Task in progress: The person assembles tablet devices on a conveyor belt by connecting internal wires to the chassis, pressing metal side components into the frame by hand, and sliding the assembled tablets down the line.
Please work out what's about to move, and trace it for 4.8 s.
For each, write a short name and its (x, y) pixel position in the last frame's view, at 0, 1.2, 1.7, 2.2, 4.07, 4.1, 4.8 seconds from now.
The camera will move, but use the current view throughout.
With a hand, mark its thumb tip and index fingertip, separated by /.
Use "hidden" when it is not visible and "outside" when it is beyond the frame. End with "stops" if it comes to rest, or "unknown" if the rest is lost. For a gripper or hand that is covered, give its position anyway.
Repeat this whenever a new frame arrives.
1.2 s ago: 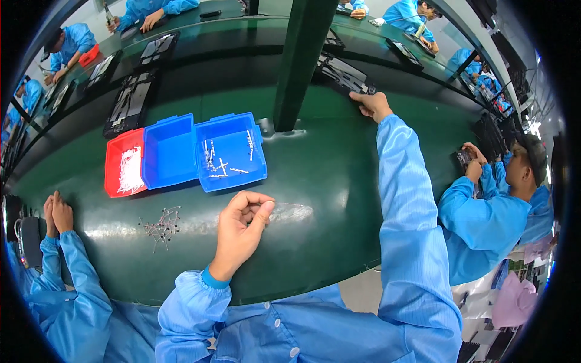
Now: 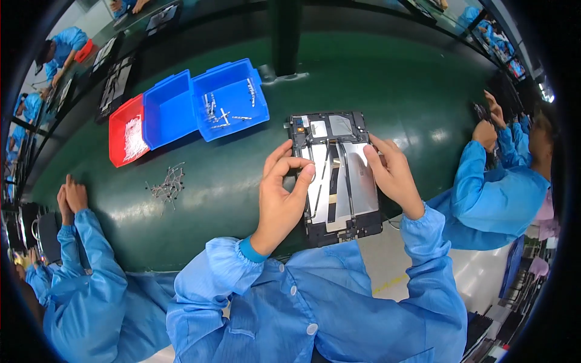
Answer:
open black tablet chassis: (336, 177) (311, 209) stops
left hand: (309, 171)/(306, 165) (258, 185)/(257, 174) (262, 182)/(261, 185) (262, 184)/(259, 186) (272, 180)/(266, 176) (272, 178)/(266, 175) (248, 158)/(247, 156)
right hand: (366, 151)/(368, 137) (286, 187)/(288, 180) (283, 187)/(286, 182) (285, 189)/(286, 183) (243, 110)/(247, 108) (239, 109)/(243, 107) (233, 109)/(238, 97)

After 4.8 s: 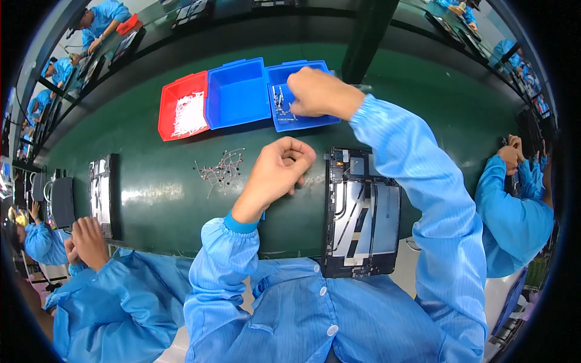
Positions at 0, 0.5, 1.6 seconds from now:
left hand: (312, 157)/(308, 155) (321, 156)/(318, 154) (298, 145)/(298, 147)
right hand: (297, 107)/(302, 97) (342, 146)/(342, 146) (340, 159)/(341, 153)

